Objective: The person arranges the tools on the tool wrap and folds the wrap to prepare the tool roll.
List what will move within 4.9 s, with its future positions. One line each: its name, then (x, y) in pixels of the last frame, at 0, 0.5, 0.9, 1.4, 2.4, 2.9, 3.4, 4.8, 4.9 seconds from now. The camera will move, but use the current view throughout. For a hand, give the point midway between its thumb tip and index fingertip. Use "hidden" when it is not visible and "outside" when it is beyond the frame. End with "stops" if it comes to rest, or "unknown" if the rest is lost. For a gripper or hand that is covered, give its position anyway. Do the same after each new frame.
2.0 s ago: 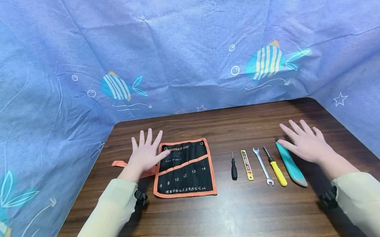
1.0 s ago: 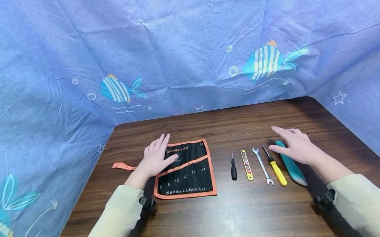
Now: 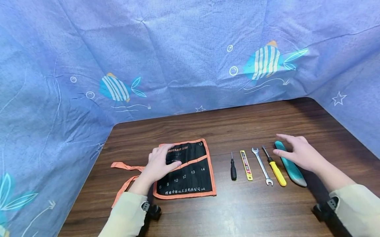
left hand: (177, 153) (180, 160) (182, 163) (183, 165) (185, 165) (184, 166) (181, 166) (177, 168) (177, 168)
right hand: (278, 143) (279, 147) (282, 150) (284, 152) (286, 152) (286, 152) (286, 153) stops

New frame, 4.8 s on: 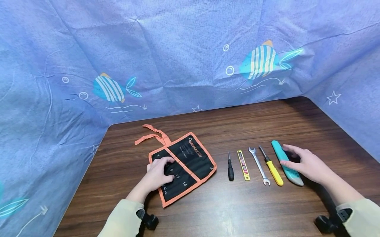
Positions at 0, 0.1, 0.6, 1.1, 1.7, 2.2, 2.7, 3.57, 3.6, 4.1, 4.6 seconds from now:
teal utility knife: (287, 164) (287, 164) (287, 163) (292, 162) (291, 161) (288, 158) (278, 153) (260, 151) (259, 151) (247, 152) (234, 157)
left hand: (174, 169) (173, 169) (176, 169) (183, 172) (190, 182) (187, 182) (186, 180) (187, 182) stops
right hand: (284, 154) (285, 155) (285, 156) (289, 156) (289, 157) (287, 156) (278, 151) (260, 152) (259, 152) (247, 153) (234, 157)

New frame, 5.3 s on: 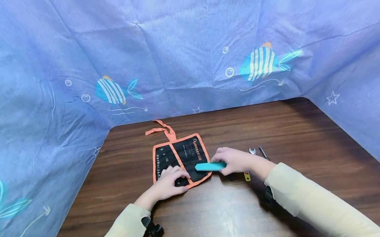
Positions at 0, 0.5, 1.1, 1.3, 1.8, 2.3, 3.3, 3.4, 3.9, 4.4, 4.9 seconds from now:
teal utility knife: (217, 167) (213, 173) (210, 175) (209, 176) (210, 177) (210, 176) (194, 178) stops
right hand: (215, 169) (212, 176) (206, 178) (203, 179) (201, 181) (222, 174) (205, 176) (204, 176) (199, 176) stops

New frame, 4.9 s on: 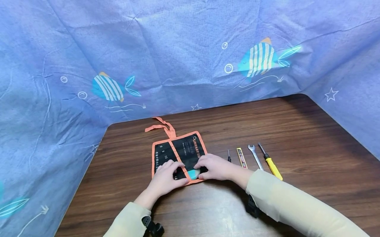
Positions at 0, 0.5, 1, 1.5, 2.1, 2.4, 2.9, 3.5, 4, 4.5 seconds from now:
yellow-handled screwdriver: (271, 163) (271, 163) (271, 163) (271, 163) (271, 163) (276, 164) (277, 164) (275, 159) (277, 156) (256, 151)
right hand: (197, 175) (211, 165) (233, 159) (248, 156) (264, 157) (272, 158) (279, 164) (279, 164) (280, 162) (261, 155)

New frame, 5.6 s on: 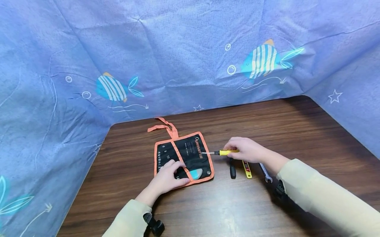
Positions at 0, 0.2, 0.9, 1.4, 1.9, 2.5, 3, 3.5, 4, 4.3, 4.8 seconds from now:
yellow-handled screwdriver: (224, 153) (219, 155) (206, 162) (201, 163) (201, 163) (198, 164) (197, 165) (195, 164) (190, 165) stops
right hand: (227, 155) (221, 158) (209, 164) (203, 163) (203, 164) (204, 163) (209, 164) (206, 162) (201, 165) (196, 166) (197, 166)

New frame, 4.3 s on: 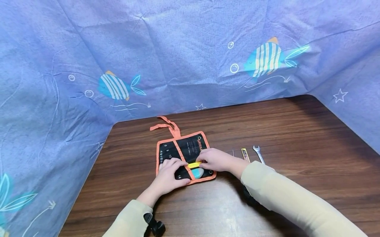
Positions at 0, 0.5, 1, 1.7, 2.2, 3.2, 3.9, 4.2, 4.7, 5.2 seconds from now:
silver open-end wrench: (261, 159) (261, 159) (261, 159) (261, 159) (261, 159) (261, 159) (261, 159) (261, 159) (279, 164) (274, 158)
right hand: (198, 166) (199, 166) (195, 166) (195, 165) (201, 163) (235, 149) (254, 152) (261, 158) (265, 164) (265, 162)

